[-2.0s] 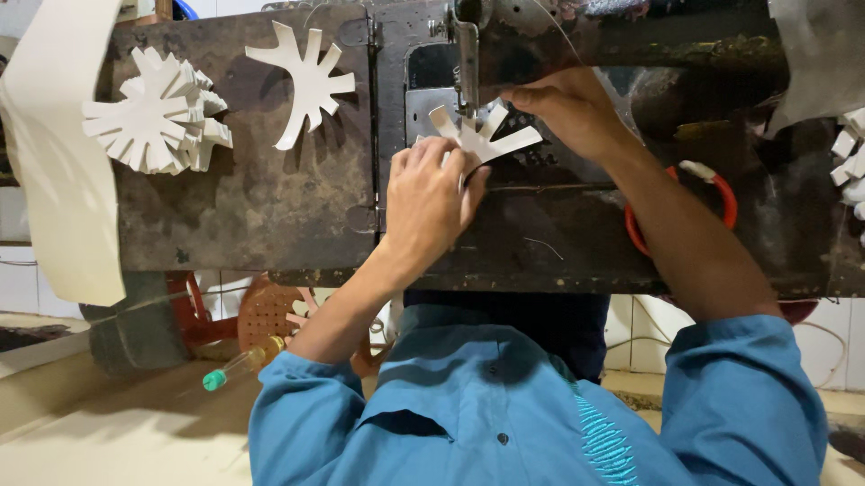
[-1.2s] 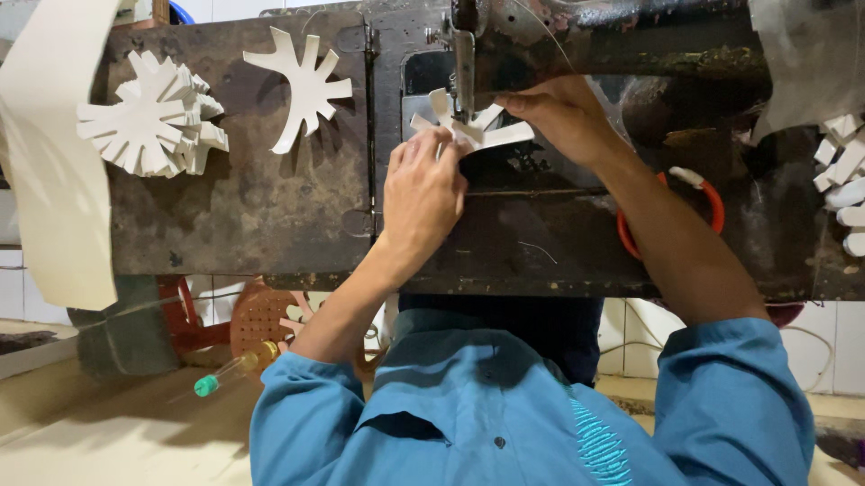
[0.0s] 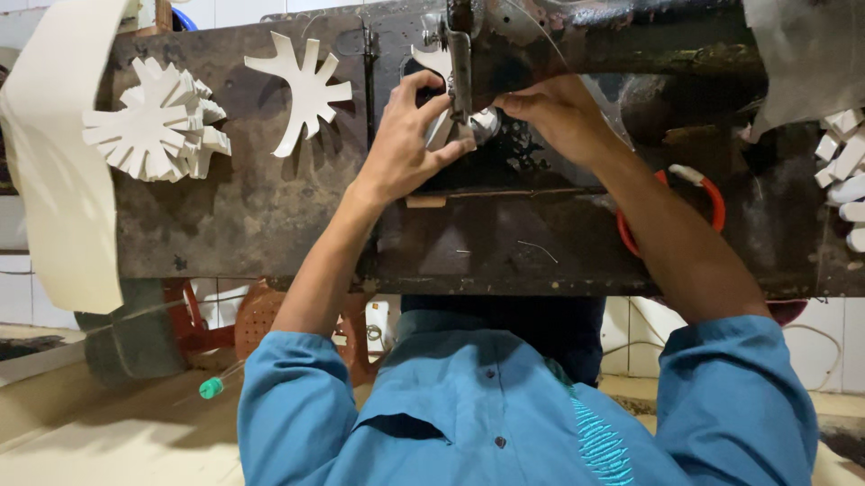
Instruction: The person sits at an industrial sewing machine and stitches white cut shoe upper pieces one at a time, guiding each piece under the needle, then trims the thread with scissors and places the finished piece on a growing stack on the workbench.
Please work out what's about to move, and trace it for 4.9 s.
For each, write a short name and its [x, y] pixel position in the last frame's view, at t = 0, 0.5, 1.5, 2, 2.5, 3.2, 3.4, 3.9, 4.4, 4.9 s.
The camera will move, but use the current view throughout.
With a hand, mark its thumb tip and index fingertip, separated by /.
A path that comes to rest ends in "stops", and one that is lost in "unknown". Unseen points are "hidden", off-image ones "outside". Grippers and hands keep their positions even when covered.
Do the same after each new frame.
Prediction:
white cut shoe upper piece: [443, 92] [444, 94] [434, 145] [454, 155] [455, 146] [444, 126] [445, 115] [442, 101] [442, 85] [440, 75]
left hand: [467, 146]/[459, 99] [459, 139]/[458, 99] [491, 201]/[442, 152] [482, 189]/[465, 158] [470, 180]/[458, 159] [450, 171]/[449, 142] [436, 154]/[429, 123] [445, 124]/[445, 94] [463, 141]/[455, 99] [457, 145]/[458, 99]
right hand: [510, 103]/[496, 103] [508, 104]/[504, 114] [516, 104]/[506, 109] [511, 104]/[498, 105] [510, 106]/[501, 111] [505, 106]/[518, 133] [507, 105]/[514, 130] [511, 107]/[488, 100] [515, 107]/[503, 112] [515, 107]/[495, 105]

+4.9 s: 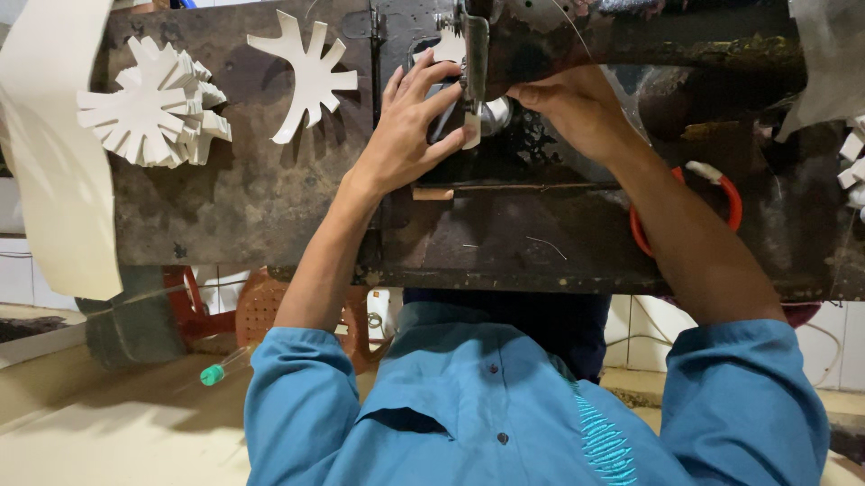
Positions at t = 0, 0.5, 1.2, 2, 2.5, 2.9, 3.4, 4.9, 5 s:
white cut shoe upper piece: [451, 61] [451, 41] [434, 4] [362, 73] [358, 80] [354, 90] [347, 84] [328, 114] [328, 114]
left hand: [467, 135]/[468, 87] [461, 120]/[473, 75] outside [375, 139]/[370, 102] [354, 120]/[373, 111] [345, 126]/[368, 102] [355, 116]/[351, 86] [440, 26]/outside [440, 28]/outside
right hand: [528, 97]/[507, 94] [524, 94]/[511, 97] [535, 94]/[523, 95] [502, 166]/[484, 128] [486, 162]/[466, 123] [484, 158]/[467, 124] [480, 152]/[463, 120] stops

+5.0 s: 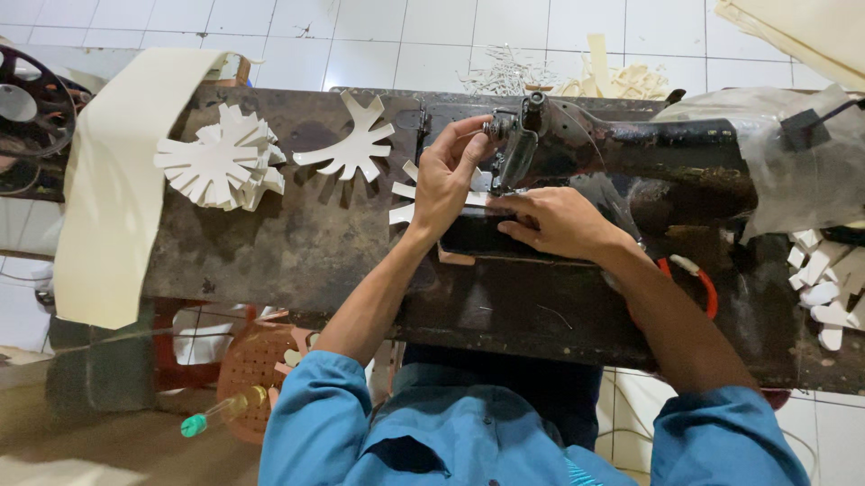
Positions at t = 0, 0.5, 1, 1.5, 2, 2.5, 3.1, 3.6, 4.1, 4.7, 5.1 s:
white cut shoe upper piece: [422, 197] [422, 197] [422, 197] [440, 166] [463, 128] stops
white cut shoe upper piece: [210, 161] [210, 161] [210, 161] [210, 161] [210, 161] [202, 127] [457, 249] [491, 265] [490, 255] [487, 253] [486, 243]
left hand: [482, 138]/[490, 118] [486, 128]/[491, 117] [415, 195]/[403, 164] [433, 182]/[425, 165] [419, 152]/[420, 127] [225, 134]/[199, 115] [459, 255]/[469, 241] [504, 263]/[494, 217] [499, 254]/[489, 216] [496, 248]/[488, 212] [503, 264]/[486, 219]
right hand: [502, 230]/[488, 204] [502, 228]/[488, 203] [496, 232]/[483, 198] [488, 232]/[475, 208] [491, 232]/[476, 201] [486, 231]/[471, 198] [513, 267]/[504, 241] [557, 251]/[550, 210] [545, 156]/[560, 87] [517, 221]/[509, 203] [517, 226]/[505, 205]

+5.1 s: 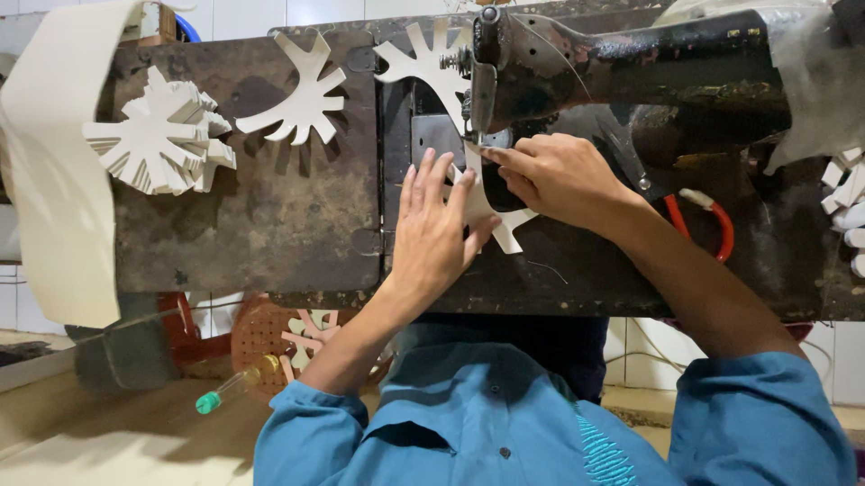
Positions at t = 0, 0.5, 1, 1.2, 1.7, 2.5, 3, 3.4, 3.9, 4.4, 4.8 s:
white cut shoe upper piece: [473, 200] [474, 191] [473, 174] [471, 167] [468, 154] [466, 141] [467, 140] [463, 132] [466, 109] [464, 97] [463, 88]
left hand: [494, 221]/[469, 172] [500, 215]/[462, 166] [499, 203]/[453, 156] [497, 199]/[453, 149] [492, 189]/[453, 137] [470, 177]/[456, 122] [460, 160]/[461, 116] [487, 168]/[460, 119] [477, 161]/[469, 113] [474, 153]/[473, 114] [466, 149]/[475, 107]
right hand: [507, 176]/[491, 153] [508, 176]/[490, 152] [507, 173]/[493, 154] [506, 173]/[488, 151] [504, 172]/[491, 153] [510, 171]/[495, 150] [511, 170]/[495, 151] [513, 169]/[495, 150] [512, 173]/[495, 152] [517, 158]/[517, 146] [516, 157]/[517, 145]

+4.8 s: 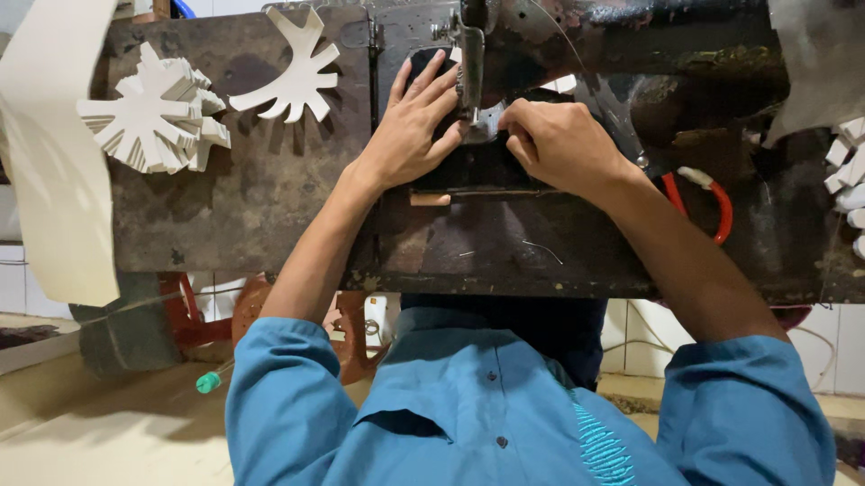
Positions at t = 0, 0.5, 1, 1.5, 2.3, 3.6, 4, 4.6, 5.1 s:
white cut shoe upper piece: [560, 84] [560, 84] outside hidden hidden [398, 25] stops
white cut shoe upper piece: [456, 62] [455, 57] [453, 60] [431, 67] [420, 71] [429, 155] [428, 141] [427, 99] [443, 63]
left hand: [459, 127]/[469, 83] [460, 126]/[465, 96] [460, 127]/[461, 81] [456, 127]/[444, 100] [451, 119]/[447, 92] [476, 182]/[474, 152] [475, 171]/[473, 143] [452, 157]/[456, 130] [463, 131]/[457, 97]
right hand: [509, 134]/[510, 122] [511, 135]/[510, 122] [512, 115]/[511, 108] [528, 83]/[533, 58] [519, 96]/[518, 81] [529, 83]/[516, 82] [522, 89]/[513, 88] [523, 90]/[513, 99] [515, 93]/[505, 84]

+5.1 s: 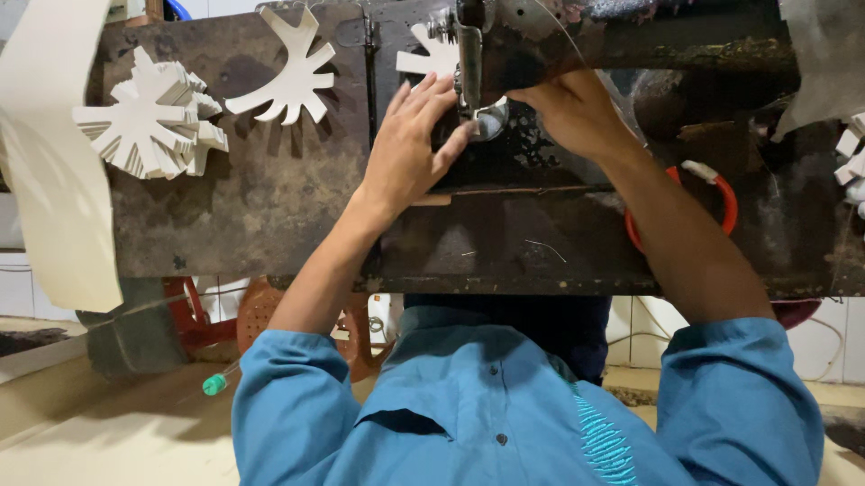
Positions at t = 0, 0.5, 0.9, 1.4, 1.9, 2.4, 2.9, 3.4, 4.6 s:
white cut shoe upper piece: [392, 26] [392, 26] [392, 26] [392, 26] [349, 134] [239, 164] [140, 125] [209, 36] [252, 72]
white cut shoe upper piece: [441, 59] [441, 52] [419, 132] [440, 166] stops
red-handled scissors: [664, 175] [664, 175] [664, 175] [664, 175] [648, 174] [438, 287] [480, 252] [505, 251] [651, 152]
left hand: [462, 129]/[456, 94] [464, 125]/[461, 89] [473, 163]/[446, 129] [477, 178]/[452, 148] [371, 157]/[349, 136] [329, 164]/[334, 173] [241, 139]/[249, 136] [195, 54]/[187, 23] [204, 122]/[128, 67]
right hand: [515, 88]/[504, 80] [524, 79]/[507, 77] [520, 89]/[513, 89] [526, 88]/[519, 88] [647, 220]/[665, 173] [454, 301]/[427, 302] [498, 282]/[463, 264] [520, 292]/[490, 264] [638, 187]/[676, 165]

